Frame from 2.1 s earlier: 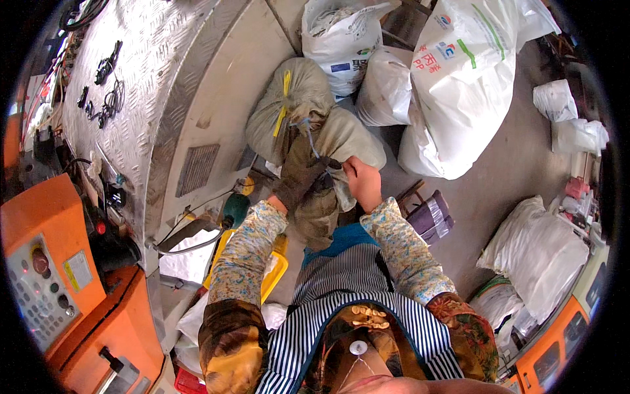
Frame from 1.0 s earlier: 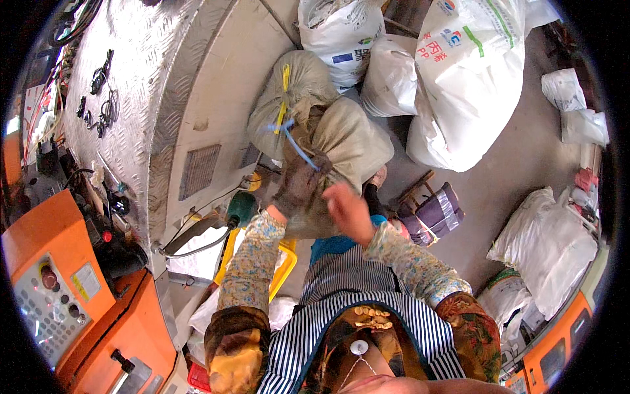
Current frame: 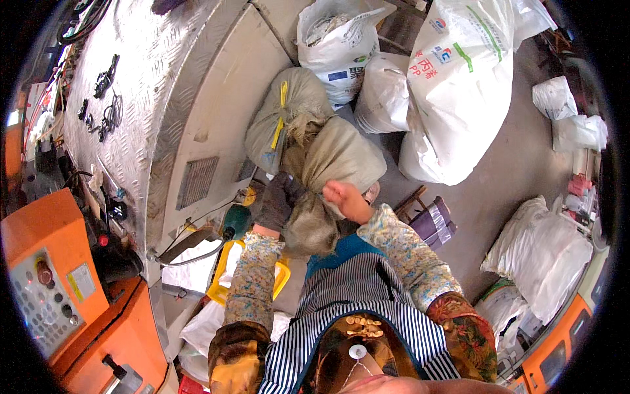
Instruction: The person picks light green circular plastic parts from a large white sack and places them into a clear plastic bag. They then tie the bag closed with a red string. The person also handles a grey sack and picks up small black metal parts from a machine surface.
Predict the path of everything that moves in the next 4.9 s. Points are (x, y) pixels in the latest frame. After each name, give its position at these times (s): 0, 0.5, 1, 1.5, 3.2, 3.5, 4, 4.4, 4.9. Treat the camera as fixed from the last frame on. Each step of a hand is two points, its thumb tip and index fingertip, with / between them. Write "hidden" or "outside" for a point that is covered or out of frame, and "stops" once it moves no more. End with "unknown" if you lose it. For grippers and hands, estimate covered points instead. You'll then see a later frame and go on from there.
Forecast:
grey woven sack: (333, 179) (333, 179) (336, 181) (332, 175) (330, 182) (305, 193) stops
blue tie string: (295, 183) (322, 184) (326, 187) (336, 188) (312, 176) stops
left hand: (285, 174)/(295, 178) (331, 191)/(333, 191) (314, 172)/(323, 172) (331, 174)/(333, 168) (324, 215)/(323, 200) (300, 239)/(298, 224) (314, 295)/(312, 292) (280, 330)/(277, 331) (118, 393)/(109, 388)
right hand: (326, 192)/(331, 196) (326, 175)/(327, 177) (339, 188)/(341, 184) (336, 174)/(328, 170) (385, 196)/(391, 183) (409, 230)/(413, 223) (371, 138)/(369, 144) (315, 207)/(311, 198) (215, 195)/(197, 177)

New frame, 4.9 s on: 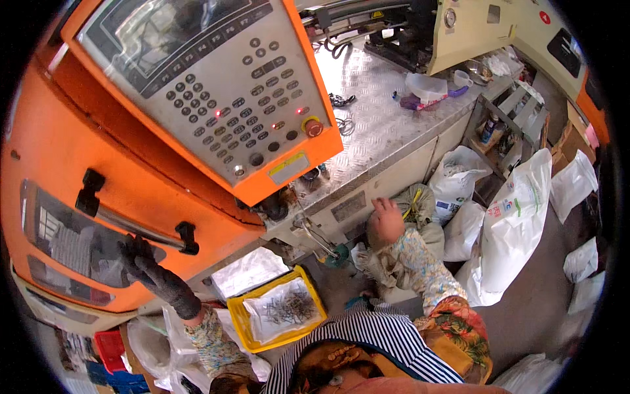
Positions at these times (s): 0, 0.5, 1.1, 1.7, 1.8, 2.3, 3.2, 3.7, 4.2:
black lump with coiled strand: (343, 112) (343, 112) (342, 115) (367, 124) (378, 126) (417, 116) (344, 105) (349, 111) (356, 112)
small black lump: (307, 97) (307, 97) (307, 97) (307, 97) (307, 97) (307, 97) (307, 97) (335, 102) (347, 100)
left hand: (144, 257)/(130, 244) (159, 231)/(148, 237) (170, 239)/(138, 242) (171, 235)/(144, 250) (173, 232)/(146, 244) (171, 227)/(145, 237) (162, 239)/(137, 251) (167, 241)/(145, 250) (170, 239)/(145, 246)
right hand: (375, 216)/(376, 199) (342, 147)/(344, 131) (353, 128)/(361, 126) (382, 121)/(384, 119) (393, 121)/(394, 118) (436, 112)/(439, 108) (348, 121)/(347, 111) (352, 118)/(351, 115) (357, 122)/(356, 119)

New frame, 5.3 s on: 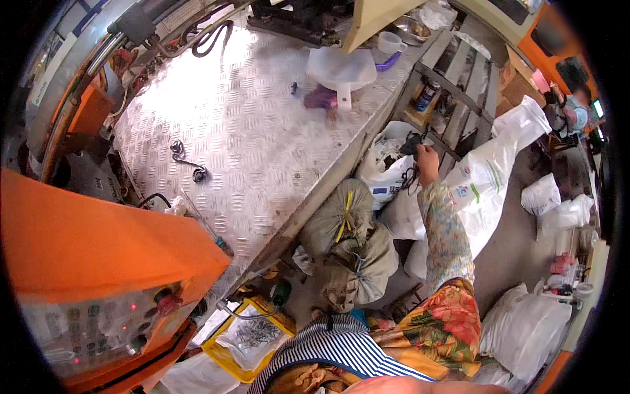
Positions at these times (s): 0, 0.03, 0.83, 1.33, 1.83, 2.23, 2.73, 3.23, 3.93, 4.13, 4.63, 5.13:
black strand with two knotted ends: (187, 163) (187, 163) (187, 163) (194, 163) (304, 197) (414, 159) hidden hidden hidden hidden hidden hidden
left hand: (134, 367)/(118, 393) (134, 368)/outside (135, 388)/outside outside (131, 369)/(119, 392) (126, 364)/(116, 381) outside outside outside outside/(237, 391) (226, 390)/(221, 383) outside
right hand: (421, 144)/(417, 148) (422, 140)/(417, 144) (226, 174)/(225, 163) (201, 178)/(209, 159) (331, 209)/(329, 210) (421, 165)/(414, 168) (324, 279)/(326, 273) (332, 322)/(319, 312) (313, 321)/(312, 313) (273, 316)/(272, 309) (234, 336)/(236, 331) (235, 372)/(237, 369)

